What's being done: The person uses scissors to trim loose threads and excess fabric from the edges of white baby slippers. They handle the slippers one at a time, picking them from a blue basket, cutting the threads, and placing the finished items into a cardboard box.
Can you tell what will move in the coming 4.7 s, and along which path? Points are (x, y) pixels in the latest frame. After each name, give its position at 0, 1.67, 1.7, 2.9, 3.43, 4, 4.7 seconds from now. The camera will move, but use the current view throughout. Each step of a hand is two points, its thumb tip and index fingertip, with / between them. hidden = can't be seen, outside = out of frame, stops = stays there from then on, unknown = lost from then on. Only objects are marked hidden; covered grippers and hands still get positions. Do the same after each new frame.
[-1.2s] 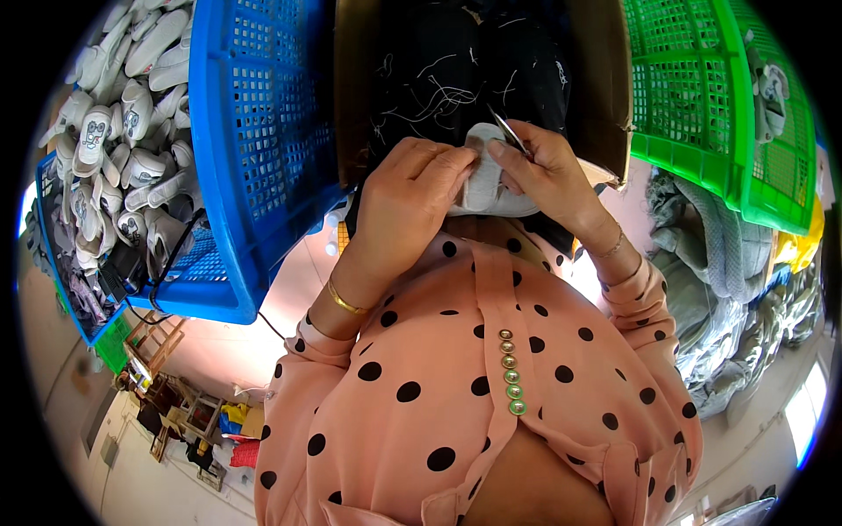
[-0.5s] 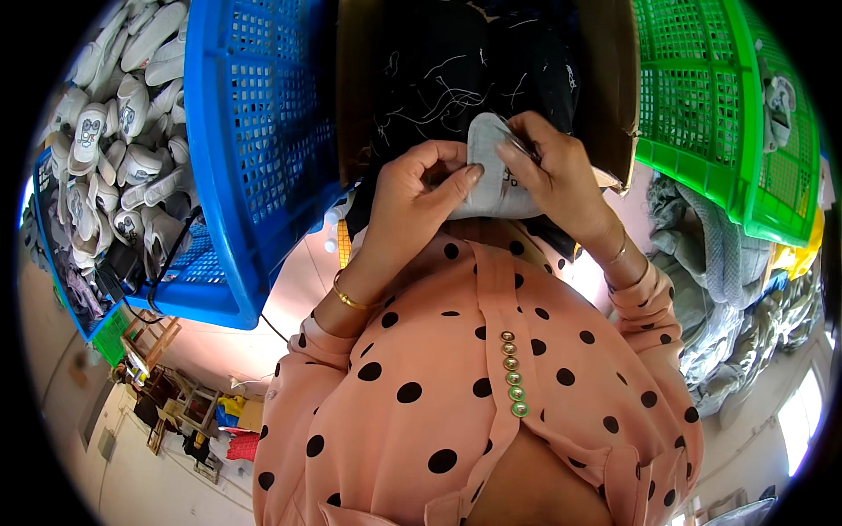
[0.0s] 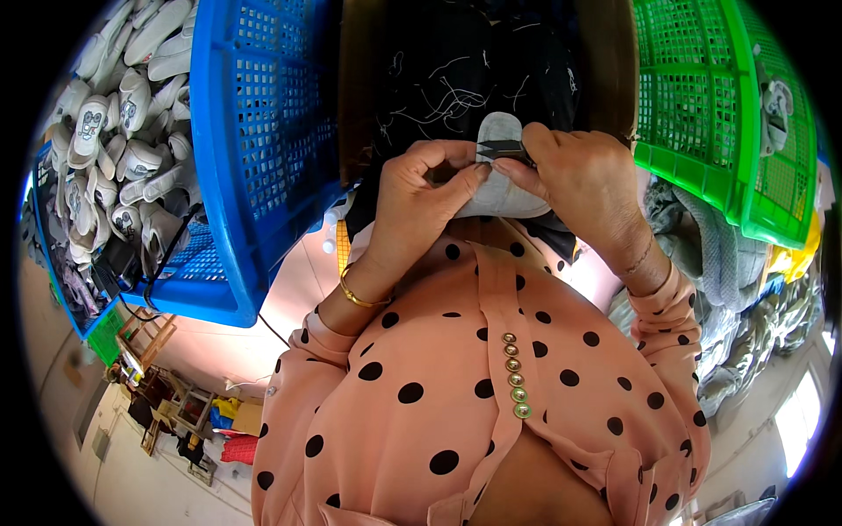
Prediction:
white baby slipper with tractor print: (500, 184) (480, 183) (480, 182) (500, 144) (512, 112) (485, 158) (497, 181)
small metal thread snips: (504, 150) (502, 160) (502, 160) (583, 123) (617, 137) (530, 191) (567, 181)
left hand: (484, 171)/(483, 153) (474, 140)/(473, 139) (474, 140)/(472, 139) (500, 221)/(511, 214) (467, 193)/(476, 158) (516, 210)/(513, 169) (475, 211)/(481, 203)
right hand: (505, 168)/(549, 161) (498, 177)/(542, 171) (497, 176)/(541, 171) (569, 137)/(561, 127) (578, 137)/(584, 97) (542, 187)/(550, 142) (550, 187)/(553, 149)

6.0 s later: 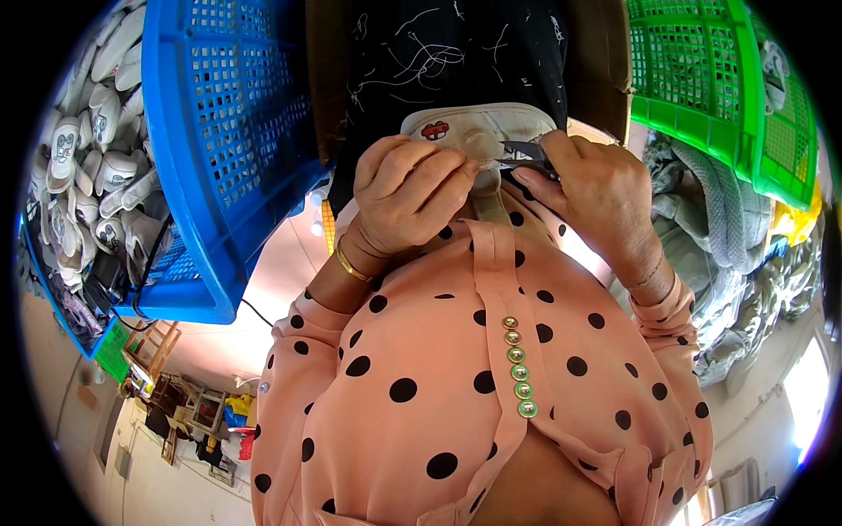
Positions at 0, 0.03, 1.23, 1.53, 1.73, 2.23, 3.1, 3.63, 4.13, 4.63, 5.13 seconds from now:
white baby slipper with tractor print: (476, 134) (476, 134) (450, 206) (449, 207) (450, 207) (457, 204) (492, 110) (486, 124) (488, 120) (496, 111) (504, 112)
small metal thread snips: (526, 156) (526, 156) (504, 167) (486, 168) (484, 166) (499, 132) (576, 75) (563, 127) (535, 153) (526, 145) (527, 143)
left hand: (469, 173)/(470, 168) (467, 173)/(471, 168) (443, 171)/(454, 165) (444, 172)/(454, 166) (445, 171)/(453, 165) (448, 173)/(455, 164) (468, 128)/(427, 62) (477, 164)/(484, 134) (497, 175)/(487, 141) (504, 166)/(487, 153) (507, 168)/(494, 153)
right hand: (517, 176)/(564, 164) (518, 175)/(563, 162) (488, 193)/(519, 160) (482, 185)/(524, 168) (483, 183)/(523, 167) (488, 160)/(499, 146) (546, 81)/(539, 98) (534, 131)/(527, 138) (530, 170)/(575, 162) (560, 155)/(569, 154) (541, 157)/(571, 154)

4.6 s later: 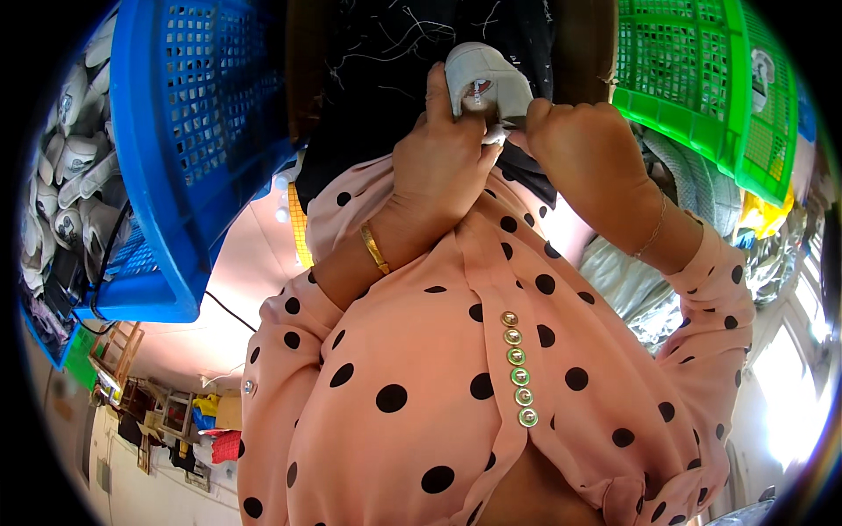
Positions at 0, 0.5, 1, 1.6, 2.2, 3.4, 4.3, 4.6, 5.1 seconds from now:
white baby slipper with tractor print: (484, 89) (493, 91) (496, 91) (495, 92) (495, 92) (489, 98) (471, 100) (472, 106) (456, 104)
small metal thread snips: (514, 125) (515, 124) (517, 126) (511, 129) (508, 123) (539, 128) (519, 136) (503, 134) (502, 136)
left hand: (489, 146)/(473, 132) (492, 148)/(480, 132) (492, 147)/(482, 133) (494, 148)/(483, 135) (495, 148)/(482, 137) (489, 152)/(484, 128) (463, 129)/(459, 121) (460, 77)/(468, 57) outside/(410, 3)
right hand: (549, 138)/(559, 137) (529, 139)/(560, 137) (548, 143)/(549, 142) (551, 143)/(551, 142) (554, 144)/(545, 139) (523, 143)/(557, 133) (499, 132)/(505, 127) (491, 140)/(502, 118) (494, 138)/(506, 122)

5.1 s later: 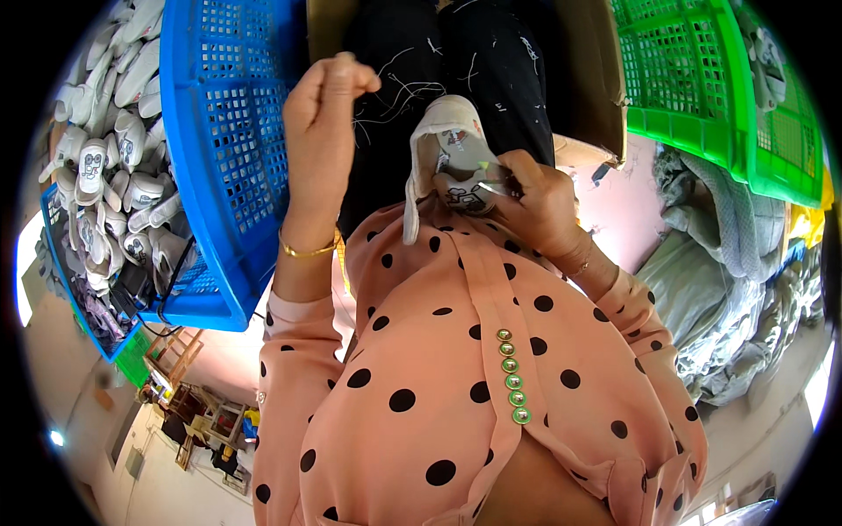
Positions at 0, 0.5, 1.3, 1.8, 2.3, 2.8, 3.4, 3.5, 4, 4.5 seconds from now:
white baby slipper with tractor print: (455, 155) (460, 151) (514, 170) (486, 193) (484, 196) (489, 204) (495, 208) (495, 209) (493, 212) (487, 206)
small metal thread snips: (500, 180) (547, 152) (533, 138) (533, 136) (551, 133) (541, 153) (531, 150) (530, 150) (527, 151) (527, 163)
left hand: (384, 74)/(389, 79) (422, 144)/(429, 123) (491, 164)/(494, 146) (489, 157)/(485, 153) (485, 156)/(489, 150) (492, 166)/(499, 153) (489, 163)/(500, 158) (487, 163)/(497, 159) (489, 165)/(495, 164) (456, 147)/(465, 142)
right hand: (494, 183)/(501, 166) (520, 158)/(534, 140) (533, 153)/(542, 150) (529, 146)/(538, 146) (536, 155)/(564, 145) (564, 167)/(579, 158) (573, 161)/(570, 164) (572, 163)/(569, 166) (568, 168)/(565, 168) (535, 179)/(562, 166)

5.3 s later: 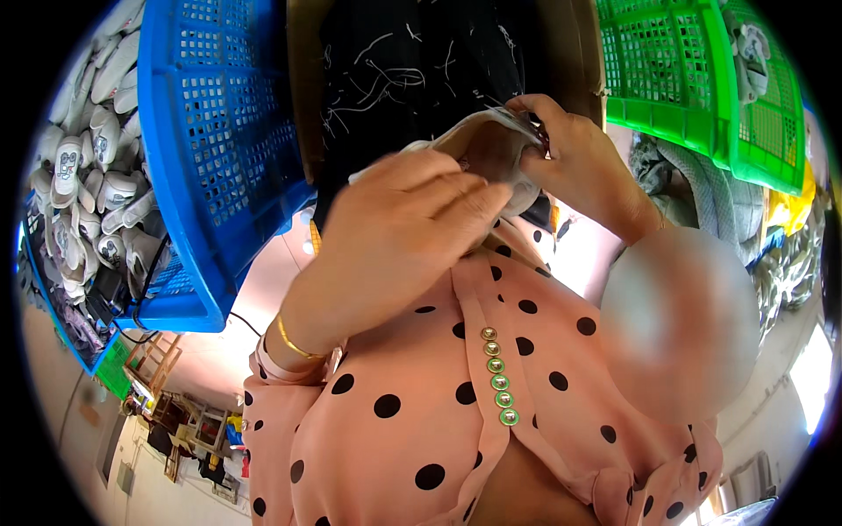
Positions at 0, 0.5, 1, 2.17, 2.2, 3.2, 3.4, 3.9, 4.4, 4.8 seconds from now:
white baby slipper with tractor print: (484, 155) (447, 62) (462, 52) outside outside (454, 86) (457, 82) stops
small metal thread snips: (529, 126) (547, 94) (528, 92) (586, 41) (582, 41) (571, 102) (508, 118) (508, 105) (508, 108) (500, 112)
left hand: (456, 215)/(486, 185) (469, 112)/(477, 76) (476, 92)/(477, 63) (476, 56)/(489, 26) (472, 59)/(485, 27) (459, 143)/(466, 123) (470, 149)/(478, 128) (441, 112)/(451, 101) (444, 105)/(452, 99) (436, 99)/(448, 87)
right hand: (527, 151)/(520, 114) (508, 115)/(564, 41) (533, 104)/(546, 71) (542, 21)/(505, 5) (537, 23)/(502, 3) (527, 101)/(554, 92) (480, 123)/(511, 109) (481, 113)/(495, 99) (484, 110)/(507, 86) (492, 112)/(502, 94)

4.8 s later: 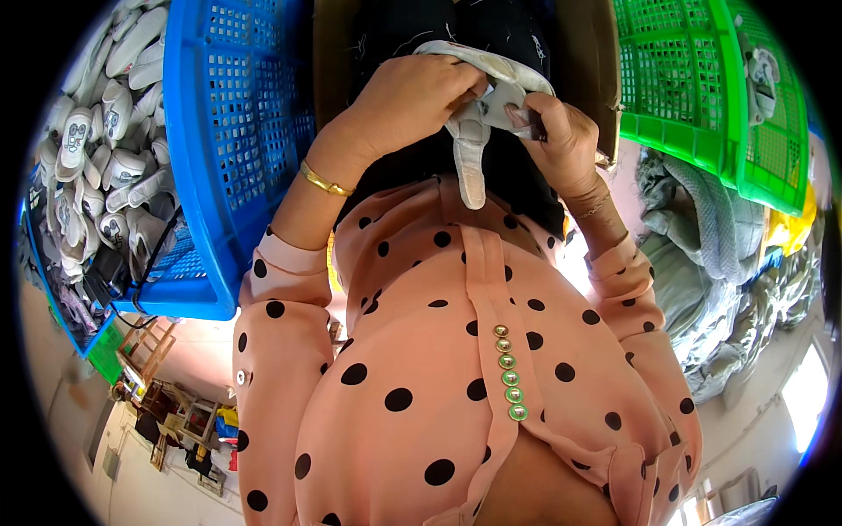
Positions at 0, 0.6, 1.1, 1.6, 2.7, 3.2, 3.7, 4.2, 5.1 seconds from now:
small metal thread snips: (524, 118) (505, 136) (501, 118) (505, 115) (495, 113) stops
left hand: (463, 101)/(474, 89) (464, 106)/(469, 104) (453, 103)/(468, 92) (470, 106)/(475, 97) (462, 112)/(463, 104) (458, 113)/(460, 108) (456, 113)/(455, 109) (455, 111)/(464, 98) (466, 108)/(474, 100)
right hand: (515, 117)/(527, 101) (499, 144)/(518, 117) (500, 137)/(540, 123) (509, 127)/(547, 133) (510, 126)/(525, 133) (504, 123)/(525, 127) (493, 123)/(533, 125) (485, 122)/(531, 121) (499, 122)/(537, 134)

